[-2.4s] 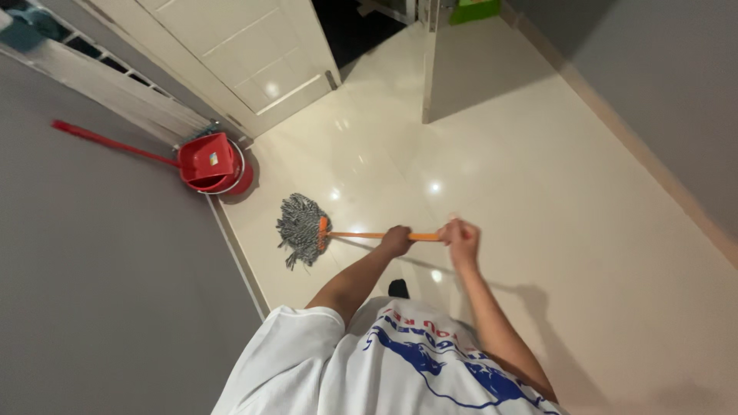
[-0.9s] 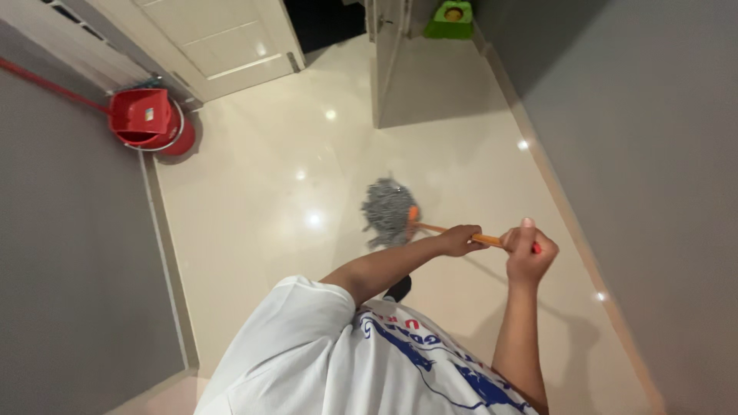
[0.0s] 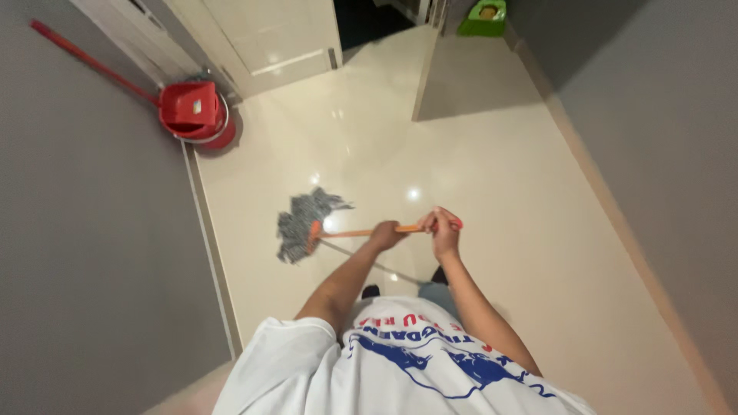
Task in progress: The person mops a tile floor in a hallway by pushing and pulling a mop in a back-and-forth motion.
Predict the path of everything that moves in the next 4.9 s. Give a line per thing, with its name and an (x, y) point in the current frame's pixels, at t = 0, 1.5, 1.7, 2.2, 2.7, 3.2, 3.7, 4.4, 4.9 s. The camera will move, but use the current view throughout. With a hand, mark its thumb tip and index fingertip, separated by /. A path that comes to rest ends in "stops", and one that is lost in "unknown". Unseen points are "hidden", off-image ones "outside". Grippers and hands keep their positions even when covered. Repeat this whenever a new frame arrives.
grey string mop with orange handle: (317, 235) (354, 245) (366, 244) (429, 282) (351, 257) (384, 279) (432, 282) (424, 250) (434, 263)
left hand: (414, 233)/(401, 231) (449, 289)/(436, 282) (467, 295)/(450, 289) (533, 327)/(516, 318) (442, 275)/(434, 268) (483, 328)/(478, 315) (530, 349)/(529, 341) (507, 333)/(511, 321) (528, 350)/(526, 339)
right hand: (438, 208)/(435, 223) (491, 291)/(484, 306) (524, 301)/(514, 317) (630, 331)/(614, 358) (493, 264)/(488, 286) (575, 334)/(558, 356) (644, 377)/(618, 397) (625, 380)/(593, 389) (633, 389)/(612, 406)

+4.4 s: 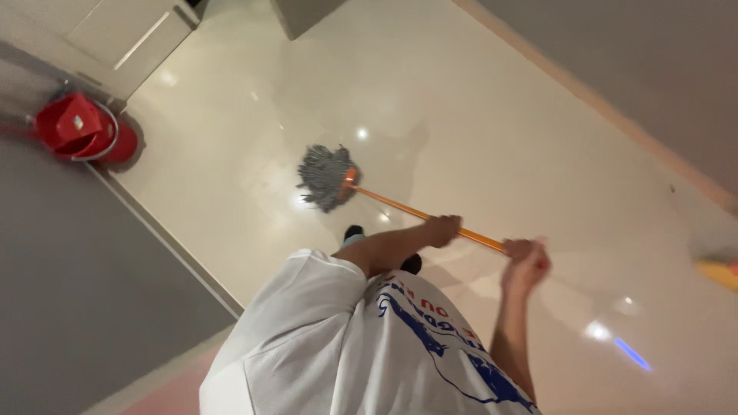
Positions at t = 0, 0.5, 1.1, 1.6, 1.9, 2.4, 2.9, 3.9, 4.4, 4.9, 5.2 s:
grey string mop with orange handle: (351, 184) (366, 195) (318, 187) (409, 183) (340, 194) (460, 166) (469, 137) (455, 165) (409, 146) (484, 171) (421, 151)
left hand: (453, 238)/(455, 226) (474, 246)/(471, 238) (424, 210)/(421, 204) (490, 222)/(487, 212) (443, 222)/(440, 215) (550, 242)/(549, 229) (549, 224)/(545, 215) (562, 233)/(556, 226) (485, 193)/(484, 185) (586, 224)/(578, 216) (518, 183)/(514, 173)
right hand: (545, 239)/(522, 257) (557, 246)/(543, 267) (485, 202)/(477, 226) (574, 220)/(556, 246) (511, 214)/(503, 239) (665, 270)/(633, 290) (667, 261)/(630, 276) (699, 266)/(663, 279) (561, 189)/(545, 213) (737, 217)/(704, 246) (602, 173)/(581, 192)

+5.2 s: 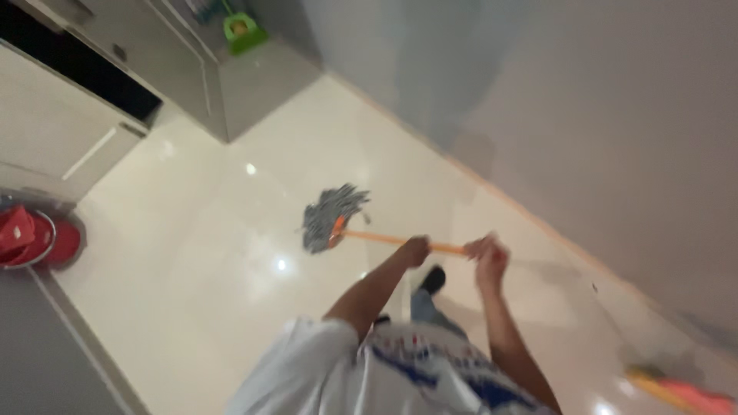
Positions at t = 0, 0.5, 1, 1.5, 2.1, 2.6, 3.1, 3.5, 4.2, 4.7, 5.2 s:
grey string mop with orange handle: (339, 232) (371, 236) (379, 232) (417, 273) (392, 263) (458, 310) (360, 264) (377, 285) (395, 325) (507, 366) (461, 319)
left hand: (435, 249)/(431, 240) (471, 281)/(467, 273) (466, 299)/(466, 292) (518, 352)/(522, 348) (484, 328)/(482, 318) (592, 399)/(583, 386) (458, 316)/(451, 307) (483, 352)/(479, 344) (501, 377)/(493, 365) outside outside/(576, 412)
right hand: (494, 238)/(482, 257) (541, 281)/(523, 303) (538, 316)/(522, 328) (627, 397)/outside (558, 351)/(545, 374) outside (517, 328)/(501, 343) (557, 363)/(539, 384) (579, 397)/outside outside outside

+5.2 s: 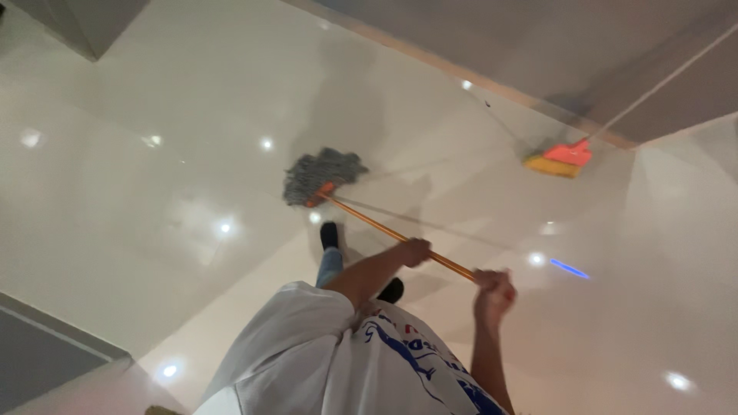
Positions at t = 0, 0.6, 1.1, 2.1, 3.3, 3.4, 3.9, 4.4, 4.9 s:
grey string mop with orange handle: (324, 194) (356, 181) (258, 148) (391, 162) (421, 161) (450, 166) (292, 164) (162, 126) (254, 179)
left hand: (431, 260)/(428, 257) (450, 259)/(446, 252) (359, 195)/(354, 185) (486, 224)/(483, 215) (525, 210)/(517, 204) (538, 214)/(536, 212) (409, 196)/(406, 188) (268, 159)/(267, 149) (383, 227)/(389, 222)
right hand: (507, 273)/(488, 283) (539, 277)/(514, 297) (408, 187)/(396, 205) (573, 233)/(557, 257) (643, 211)/(614, 243) (638, 205)/(611, 237) (469, 180)/(457, 209) (286, 148)/(287, 172) (453, 225)/(442, 238)

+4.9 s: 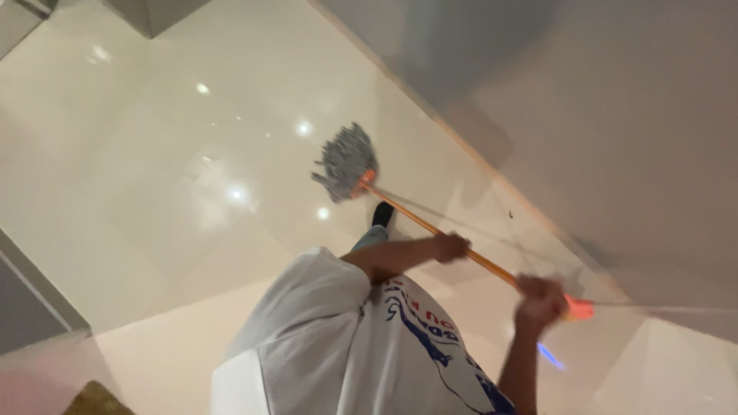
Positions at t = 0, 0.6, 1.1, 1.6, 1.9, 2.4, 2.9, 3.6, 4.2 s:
grey string mop with orange handle: (366, 183) (378, 194) (268, 147) (345, 213) (411, 249) (353, 220) (255, 170) (402, 277) (286, 232)
left hand: (463, 263)/(468, 260) (473, 265)/(468, 258) (349, 193)/(346, 183) (448, 283)/(443, 269) (496, 334)/(488, 325) (452, 272)/(443, 264) (335, 223)/(331, 214) (467, 359)/(459, 350) (378, 281)/(373, 275)
right hand: (555, 282)/(540, 290) (556, 280)/(541, 301) (394, 191)/(384, 211) (528, 297)/(511, 306) (602, 365)/(579, 385) (530, 268)/(515, 287) (386, 217)/(376, 238) (571, 395)/(544, 412) (453, 283)/(439, 302)

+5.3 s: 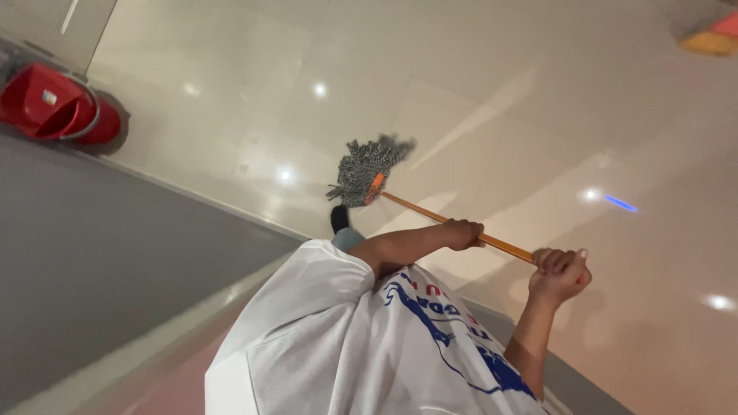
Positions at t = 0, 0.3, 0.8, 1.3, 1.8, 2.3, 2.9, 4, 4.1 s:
grey string mop with orange handle: (377, 189) (361, 177) (251, 165) (289, 162) (311, 169) (198, 176) (244, 177) (274, 111) (254, 110)
left hand: (485, 245)/(476, 235) (464, 209)/(456, 202) (351, 180)/(343, 175) (406, 173)/(396, 168) (424, 177)/(418, 171) (298, 161)/(291, 157) (353, 158)/(344, 155) (392, 129)/(385, 120) (365, 120)/(358, 114)
right hand: (588, 251)/(563, 273) (555, 194)/(536, 220) (392, 160)/(384, 183) (462, 152)/(454, 177) (484, 148)/(483, 178) (316, 136)/(322, 159) (378, 123)/(386, 150) (446, 106)/(431, 123) (407, 89)/(409, 118)

